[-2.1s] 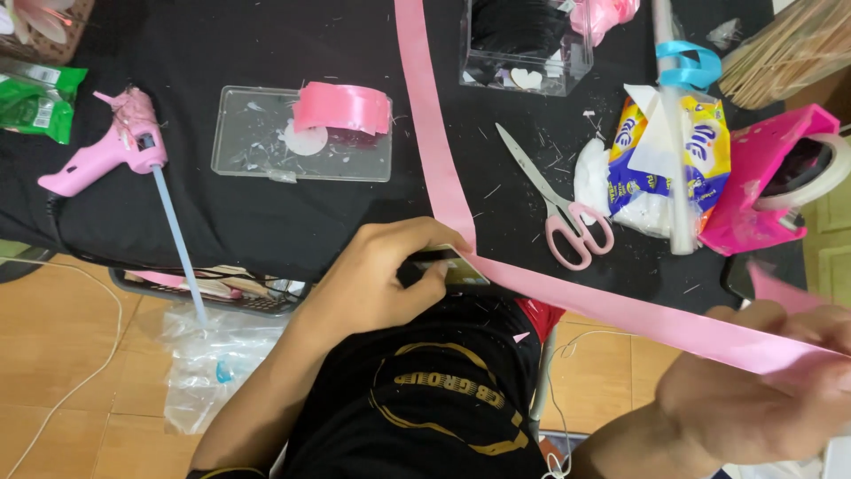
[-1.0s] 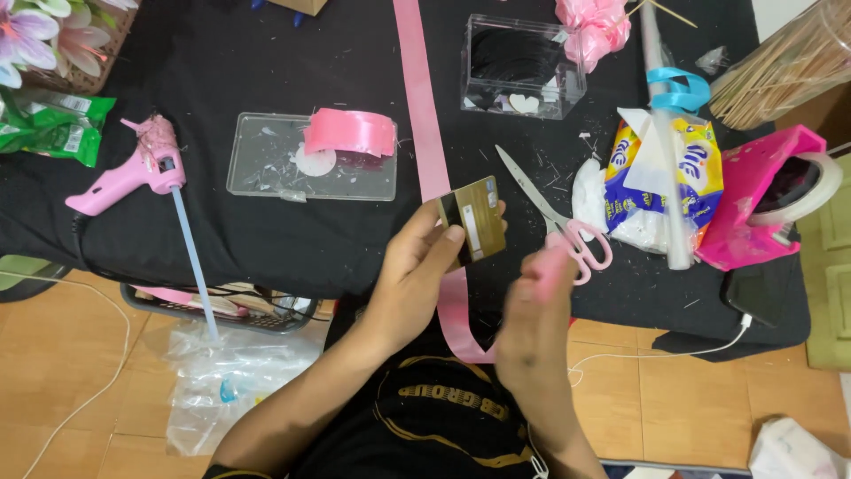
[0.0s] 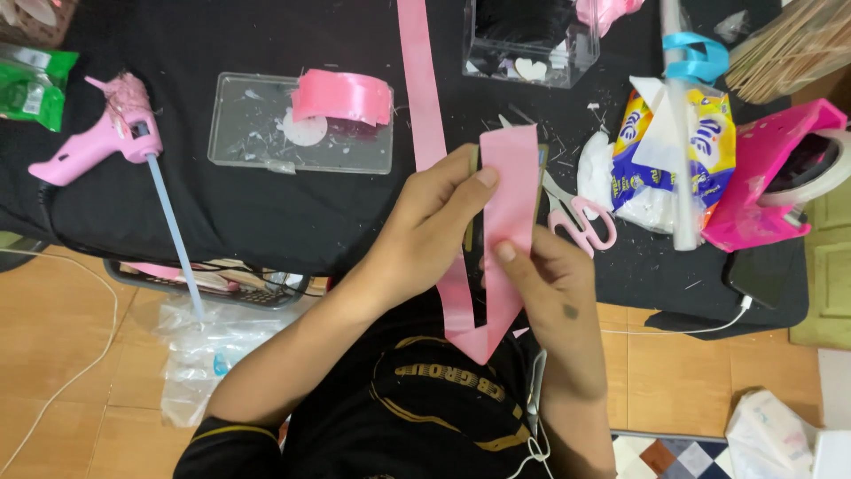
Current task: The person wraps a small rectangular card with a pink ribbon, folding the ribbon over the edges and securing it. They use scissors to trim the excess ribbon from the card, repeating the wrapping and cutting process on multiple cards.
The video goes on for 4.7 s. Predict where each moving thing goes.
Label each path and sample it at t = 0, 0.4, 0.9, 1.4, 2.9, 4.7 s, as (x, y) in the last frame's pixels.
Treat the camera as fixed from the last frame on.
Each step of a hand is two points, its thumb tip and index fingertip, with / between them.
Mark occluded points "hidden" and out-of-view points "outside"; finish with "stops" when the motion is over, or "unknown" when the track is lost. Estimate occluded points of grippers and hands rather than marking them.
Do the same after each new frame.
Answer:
gold plastic card: (509, 197) (493, 209) (501, 215) (514, 228) (506, 235) (441, 91)
long pink ribbon: (505, 233) (492, 234) (492, 245) (505, 254) (517, 235) (506, 179)
left hand: (486, 172)/(487, 212) (478, 183)/(479, 230) (476, 200)/(480, 236) (493, 258)/(510, 246) (481, 243)/(502, 212) (445, 87)/(436, 90)
right hand: (500, 251)/(490, 260) (473, 251)/(463, 289) (482, 257)/(467, 276) (506, 271)/(491, 272) (548, 275)/(560, 245) (537, 221)/(535, 201)

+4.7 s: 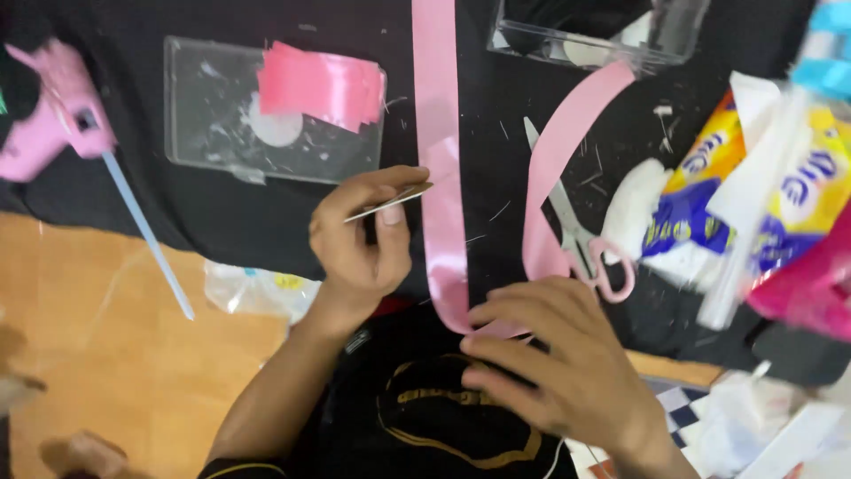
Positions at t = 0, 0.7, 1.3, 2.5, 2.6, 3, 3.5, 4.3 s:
gold plastic card: (391, 201) (381, 386) (404, 377) (440, 400) (437, 389) (442, 376) (443, 382) (460, 409)
long pink ribbon: (459, 299) (460, 375) (455, 357) (437, 446) (434, 432) (436, 406) (444, 409) (462, 422)
left hand: (393, 203)/(389, 192) (385, 387)/(387, 377) (378, 367)/(382, 373) (420, 433)/(436, 407) (425, 427)/(431, 398) (414, 382)/(422, 381) (408, 401)/(380, 341) (431, 446)/(457, 432)
right hand: (477, 362)/(480, 339) (468, 337)/(514, 279) outside (424, 421)/(446, 428) (416, 416)/(439, 419) (427, 419)/(454, 413) (441, 415)/(443, 429) (466, 415)/(474, 431)

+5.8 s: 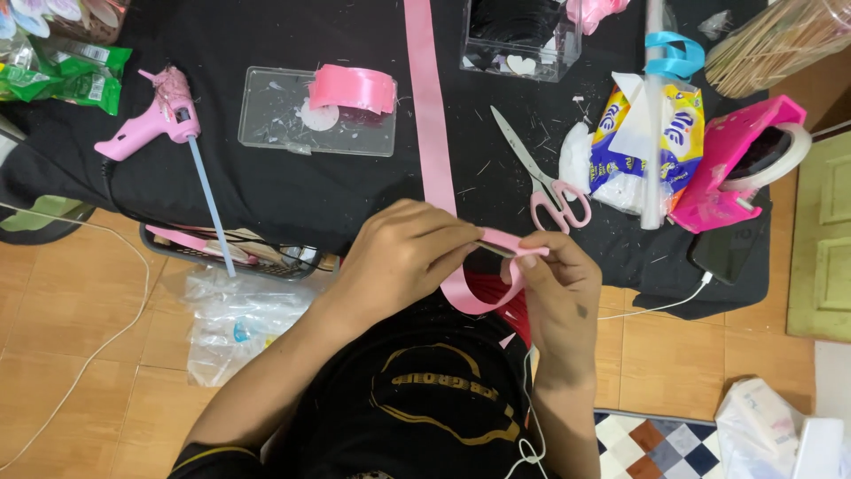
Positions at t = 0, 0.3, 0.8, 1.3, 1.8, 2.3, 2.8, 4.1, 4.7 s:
gold plastic card: (495, 246) (479, 205) (493, 216) (467, 201) (475, 211) (473, 207) (471, 224) (451, 204) (475, 219)
long pink ribbon: (479, 253) (487, 212) (495, 219) (471, 203) (469, 224) (481, 210) (480, 219) (456, 199) (473, 208)
left hand: (474, 243)/(484, 235) (467, 224)/(477, 217) (448, 216)/(478, 207) (453, 208)/(443, 164) (454, 214)/(460, 199) (457, 212)/(462, 205) (454, 219)/(466, 207) (425, 227)/(438, 205) (463, 227)/(464, 224)
right hand: (517, 257)/(518, 239) (473, 250)/(483, 224) (476, 260)/(473, 260) (471, 255)/(473, 262) (475, 254)/(478, 255) (473, 250)/(481, 241) (516, 249)/(519, 231) (462, 239)/(489, 202) (480, 237)/(498, 217)

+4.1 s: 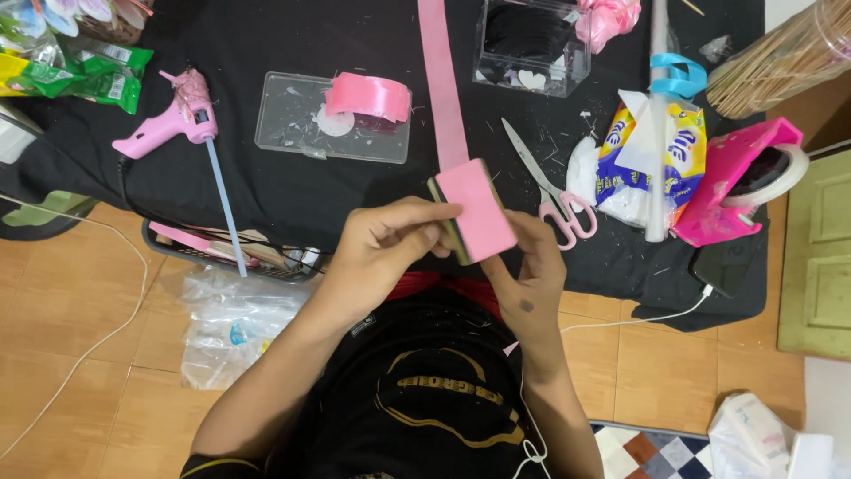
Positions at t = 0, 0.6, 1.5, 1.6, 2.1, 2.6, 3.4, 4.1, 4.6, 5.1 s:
gold plastic card: (468, 213) (492, 228) (479, 206) (486, 204) (483, 204) (485, 192) (486, 193) (493, 206) stops
long pink ribbon: (473, 208) (490, 217) (487, 205) (494, 202) (489, 203) (489, 192) (491, 191) (498, 202) stops
left hand: (443, 234)/(457, 213) (482, 235)/(484, 232) (451, 209)/(467, 197) (452, 219)/(477, 200) (468, 210)/(470, 190) (468, 207)/(478, 190) (456, 215)/(482, 190) (476, 212)/(465, 179) (469, 212)/(487, 196) (472, 205)/(468, 175)
right hand: (476, 247)/(505, 212) (493, 246)/(512, 226) (469, 251)/(477, 246) (474, 252)/(481, 248) (485, 246)/(492, 245) (490, 240)/(518, 203) (503, 235)/(511, 213) (497, 244)/(528, 220) (520, 243)/(543, 219) (487, 235)/(500, 214)

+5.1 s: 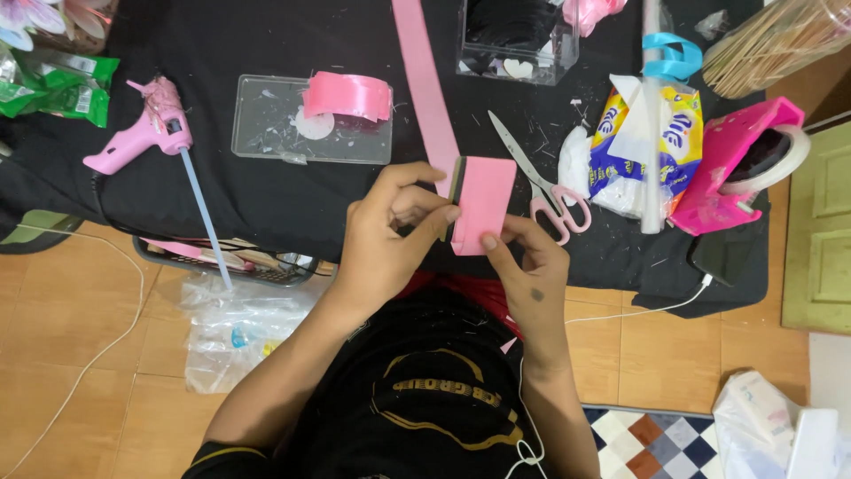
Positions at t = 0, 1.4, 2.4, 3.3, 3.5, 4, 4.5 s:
gold plastic card: (477, 204) (461, 134) (509, 236) (493, 242) (495, 254) (513, 265) (514, 267)
long pink ribbon: (481, 202) (457, 109) (526, 238) (506, 241) (508, 247) (525, 257) (525, 262)
pink-handled scissors: (541, 185) (548, 214) (658, 307) (637, 320) (648, 315) (633, 321) (626, 322)
left hand: (454, 210)/(448, 179) (455, 170)/(462, 160) (490, 256)/(503, 257) (477, 270)/(481, 268) (482, 292)/(485, 284) (483, 319)/(466, 297) (483, 313)/(461, 296)
right hand: (474, 237)/(487, 215) (554, 241)/(556, 194) (690, 325)/(640, 283) (670, 333)/(614, 300) (692, 349)/(634, 295) (662, 337)/(606, 304) (666, 336)/(611, 314)

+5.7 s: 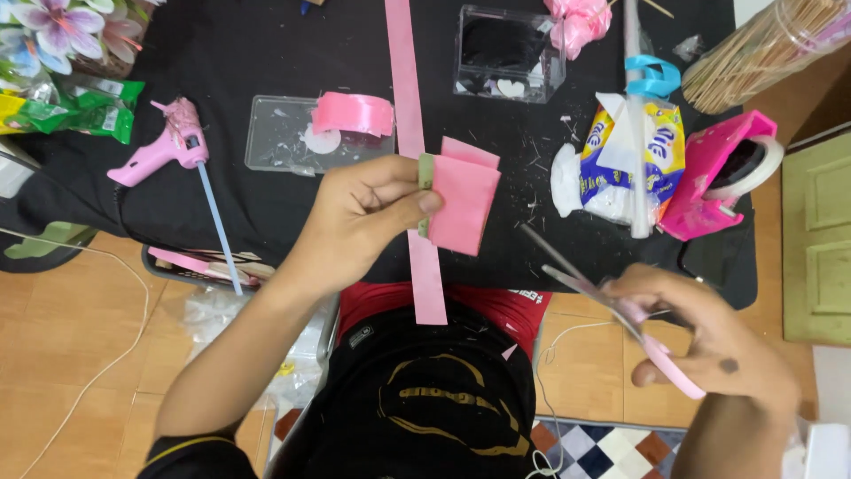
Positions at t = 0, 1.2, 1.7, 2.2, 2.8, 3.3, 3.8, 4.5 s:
gold plastic card: (449, 200) (432, 208) (414, 226) (422, 245) (446, 240) (457, 237) (458, 230) (429, 173)
pink-handled scissors: (617, 306) (554, 337) (532, 353) (530, 353) (545, 341) (539, 320) (529, 318) (538, 288)
folded pink ribbon piece: (464, 200) (444, 208) (414, 226) (427, 250) (456, 245) (467, 247) (466, 238) (438, 171)
left hand: (438, 203)/(451, 189) (422, 207)/(436, 198) (398, 222)/(418, 214) (405, 231)/(416, 231) (436, 234)/(442, 236) (449, 233)/(454, 236) (443, 217)/(457, 220) (422, 164)/(439, 155)
right hand: (637, 379)/(610, 298) (581, 421)/(546, 357) (546, 410)/(543, 367) (549, 393)/(538, 364) (572, 384)/(524, 355) (579, 363)/(511, 332) (556, 369)/(513, 330) (548, 318)/(545, 289)

